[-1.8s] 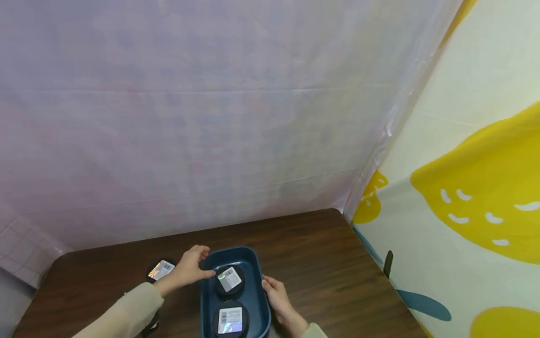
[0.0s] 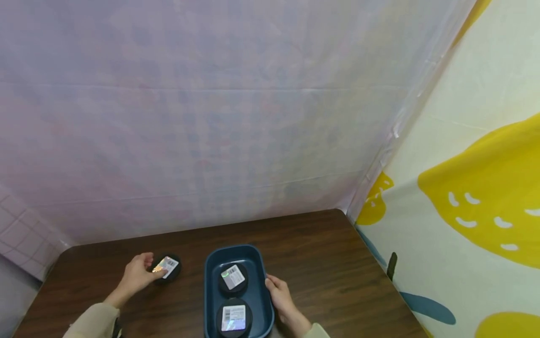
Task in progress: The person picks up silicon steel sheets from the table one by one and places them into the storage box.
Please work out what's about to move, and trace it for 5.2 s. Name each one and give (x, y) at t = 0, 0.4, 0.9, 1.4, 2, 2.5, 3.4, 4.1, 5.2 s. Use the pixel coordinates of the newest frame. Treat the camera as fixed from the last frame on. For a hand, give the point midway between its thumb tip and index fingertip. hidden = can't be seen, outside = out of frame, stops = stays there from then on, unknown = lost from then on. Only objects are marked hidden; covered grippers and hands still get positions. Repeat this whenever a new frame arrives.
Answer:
round black disc with white label: (166, 269) (166, 269) (165, 267) (167, 267) (166, 259) (169, 247) (181, 234) (199, 236) (224, 242)
left hand: (158, 262) (158, 264) (161, 267) (163, 268) (163, 259) (167, 248) (179, 236) (197, 236) (221, 242)

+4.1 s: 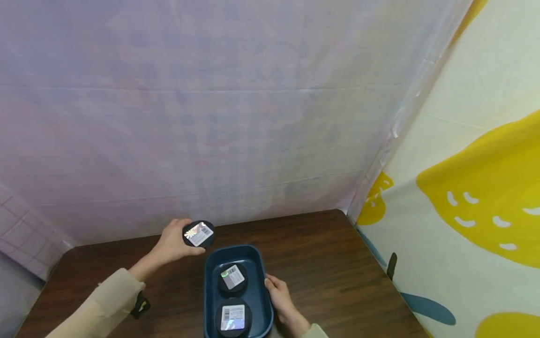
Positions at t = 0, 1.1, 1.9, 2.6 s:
round black disc with white label: (198, 235) (223, 241) (230, 242) (233, 253)
left hand: (197, 236) (220, 241) (228, 241) (230, 252)

